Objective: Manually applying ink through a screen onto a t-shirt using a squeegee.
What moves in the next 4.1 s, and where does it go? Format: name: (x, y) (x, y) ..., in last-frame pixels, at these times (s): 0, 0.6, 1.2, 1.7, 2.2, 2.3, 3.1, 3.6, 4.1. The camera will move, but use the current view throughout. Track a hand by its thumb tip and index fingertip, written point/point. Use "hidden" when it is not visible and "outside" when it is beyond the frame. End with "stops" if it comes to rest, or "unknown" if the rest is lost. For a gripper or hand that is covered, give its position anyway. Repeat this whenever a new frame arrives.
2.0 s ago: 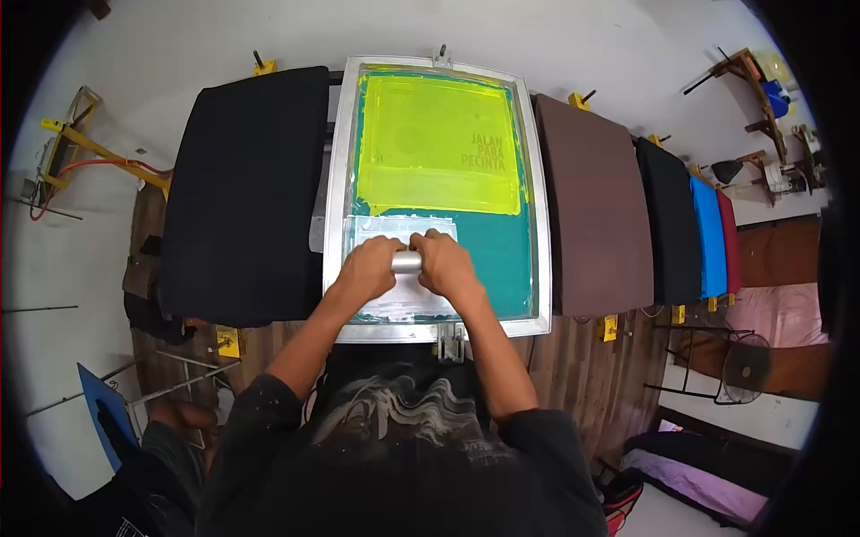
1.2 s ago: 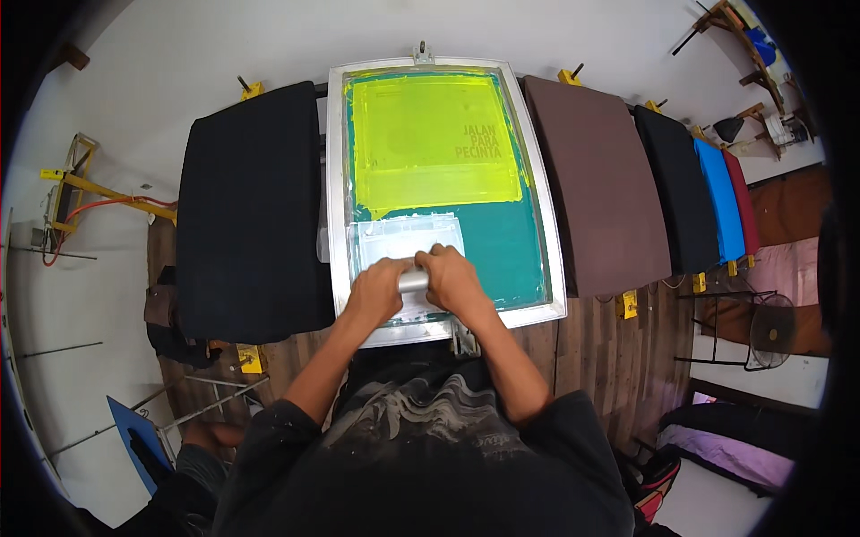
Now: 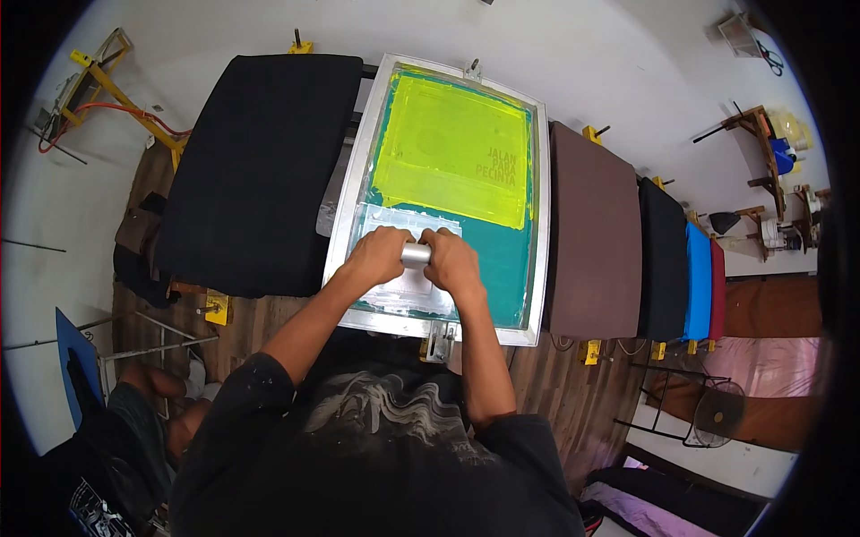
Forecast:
aluminium-handled squeegee: (415, 252) (411, 264) (411, 265) (406, 301) (401, 312) (403, 302) (402, 275) (398, 309) (398, 295)
left hand: (395, 258)/(409, 247) (388, 270)/(405, 257) (387, 267)/(409, 251) (384, 302)/(402, 286) (375, 322)/(397, 298) (381, 303)/(399, 284) (380, 283)/(402, 260) (373, 315)/(394, 295) (375, 295)/(397, 278)
right hand: (433, 265)/(426, 247) (429, 276)/(419, 258) (429, 280)/(418, 256) (421, 312)/(415, 289) (416, 327)/(409, 300) (425, 316)/(412, 287) (423, 288)/(413, 266) (414, 314)/(410, 298) (413, 309)/(409, 283)

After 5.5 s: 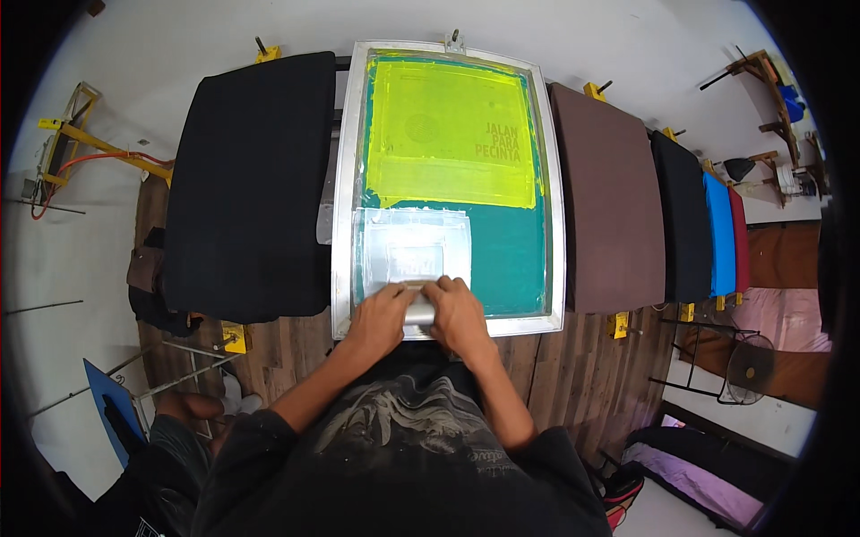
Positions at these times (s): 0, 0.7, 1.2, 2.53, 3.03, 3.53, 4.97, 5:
aluminium-handled squeegee: (418, 306) (420, 294) (419, 259) (422, 285) (422, 319) (421, 262) (430, 246) (429, 250)
left hand: (395, 314)/(412, 292) (399, 301)/(417, 281) (395, 268)/(416, 252) (396, 295)/(413, 283) (401, 328)/(416, 303) (399, 271)/(415, 256) (402, 260)/(418, 247) (402, 261)/(419, 248)
right hand: (436, 318)/(429, 295) (441, 308)/(430, 282) (441, 267)/(427, 250) (441, 293)/(433, 282) (443, 331)/(429, 301) (439, 267)/(430, 252) (447, 260)/(433, 240) (447, 260)/(434, 240)

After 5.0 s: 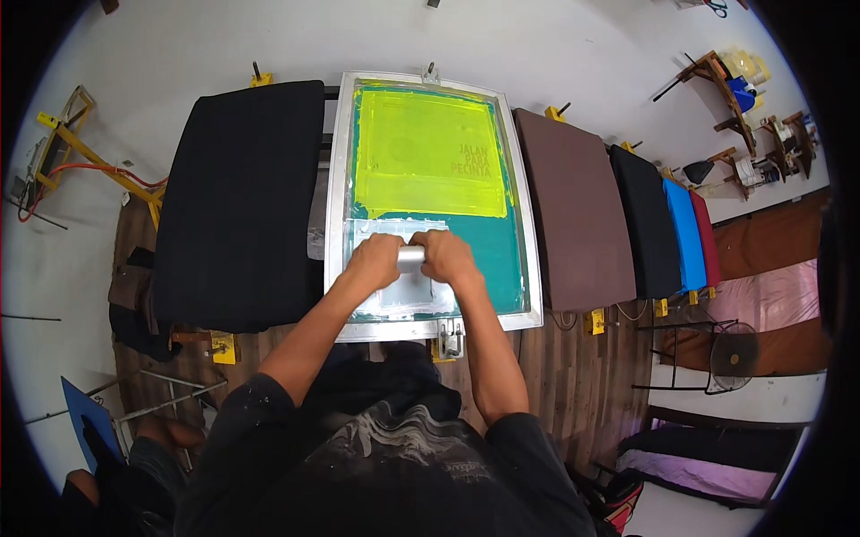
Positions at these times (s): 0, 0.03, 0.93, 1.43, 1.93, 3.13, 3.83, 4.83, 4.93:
aluminium-handled squeegee: (411, 254) (410, 257) (408, 304) (400, 303) (396, 307) (399, 306) (400, 302) (414, 242) (417, 247)
left hand: (386, 267)/(400, 255) (386, 268)/(401, 256) (379, 317)/(397, 297) (374, 319)/(392, 293) (373, 320)/(390, 296) (376, 323)/(391, 296) (382, 305)/(395, 296) (393, 253)/(405, 244) (394, 254)/(407, 245)
right hand: (428, 266)/(414, 248) (428, 266)/(414, 248) (445, 355)/(447, 359) (437, 356)/(448, 364) (431, 358)/(442, 365) (443, 373)/(458, 362) (420, 310)/(415, 297) (436, 253)/(426, 241) (437, 254)/(428, 243)

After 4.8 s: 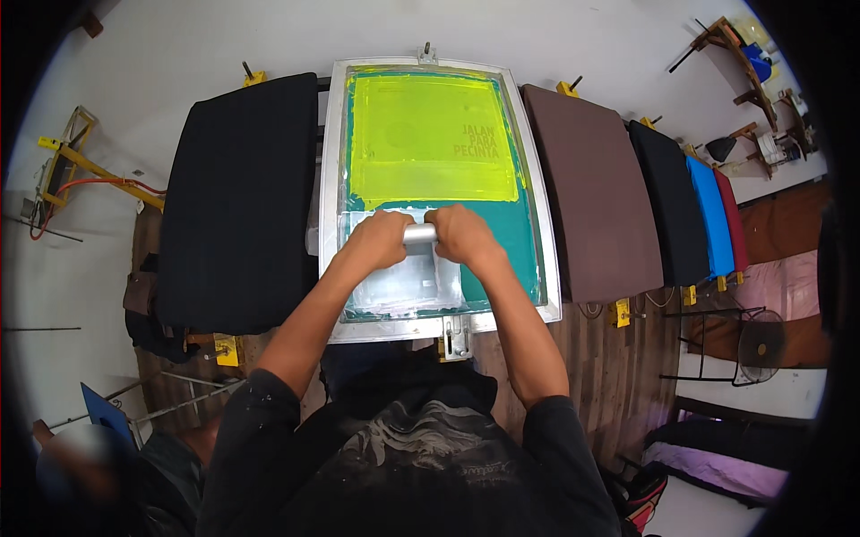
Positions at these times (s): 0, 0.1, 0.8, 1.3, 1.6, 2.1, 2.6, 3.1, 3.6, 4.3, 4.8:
aluminium-handled squeegee: (419, 234) (423, 238) (399, 246) (423, 292) (394, 294) (407, 283) (403, 289) (405, 261) (407, 292) (410, 312) (408, 317)
left hand: (397, 246)/(410, 235) (398, 247)/(413, 237) (373, 257)/(389, 247) (402, 305)/(421, 278) (370, 319)/(391, 284) (383, 299)/(404, 271) (381, 293)/(399, 270) (381, 275)/(401, 247) (383, 299)/(402, 276) (388, 316)/(405, 296) (381, 335)/(402, 306)
right hand: (444, 244)/(433, 232) (445, 245)/(435, 233) (425, 259)/(413, 249) (443, 303)/(433, 280) (409, 305)/(405, 283) (434, 297)/(418, 270) (425, 297)/(413, 273) (428, 271)/(415, 252) (434, 300)/(415, 277) (433, 321)/(418, 299) (431, 338)/(417, 306)

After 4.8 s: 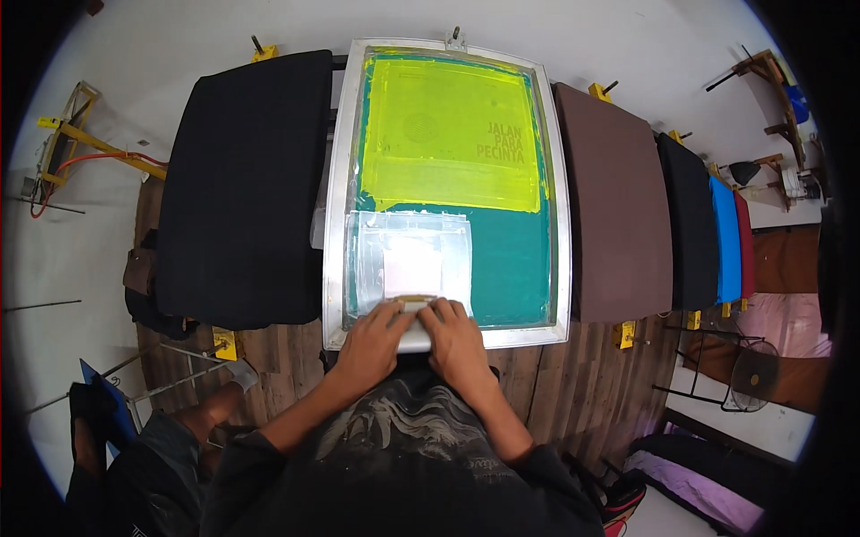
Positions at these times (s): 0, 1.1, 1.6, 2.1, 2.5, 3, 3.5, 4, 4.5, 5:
aluminium-handled squeegee: (414, 325) (412, 267) (412, 308) (415, 293) (407, 272) (397, 314) (432, 245) (426, 313) (415, 313) (414, 258)
left hand: (385, 341)/(409, 314) (389, 274)/(412, 252) (386, 316)/(410, 291) (386, 300)/(411, 275) (383, 282)/(406, 265) (370, 324)/(395, 297) (410, 252)/(429, 240) (402, 322)/(420, 309) (392, 324)/(410, 301) (394, 262)/(411, 247)
right hand: (435, 347)/(424, 314) (438, 275)/(428, 255) (435, 309)/(423, 294) (435, 302)/(428, 280) (430, 280)/(425, 269) (417, 318)/(413, 303) (451, 250)/(445, 241) (445, 321)/(440, 307) (437, 331)/(428, 302) (436, 265)/(429, 247)

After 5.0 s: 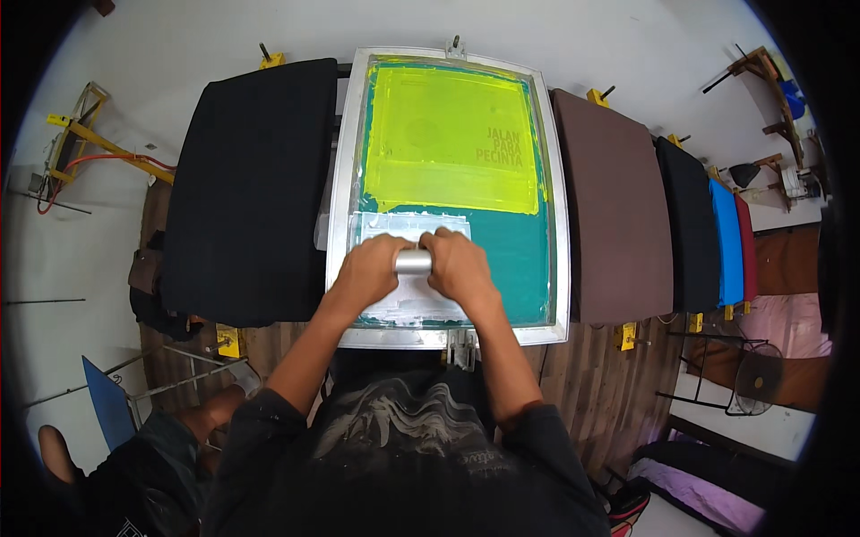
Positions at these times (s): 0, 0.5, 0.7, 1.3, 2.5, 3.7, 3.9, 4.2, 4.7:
aluminium-handled squeegee: (413, 260) (413, 290) (411, 287) (408, 278) (396, 252) (401, 323) (400, 330) (401, 289) (405, 268)
left hand: (393, 264)/(410, 249) (388, 298)/(409, 276) (387, 295)/(408, 270) (386, 285)/(405, 267) (381, 261)/(401, 242) (375, 329)/(402, 304) (376, 332)/(402, 306) (381, 299)/(407, 276) (382, 279)/(404, 262)
right hand: (434, 267)/(427, 250) (433, 291)/(426, 279) (432, 290)/(424, 274) (431, 286)/(419, 269) (420, 260)/(414, 246) (421, 327)/(416, 306) (422, 329)/(416, 310) (427, 295)/(419, 280) (423, 267)/(420, 261)

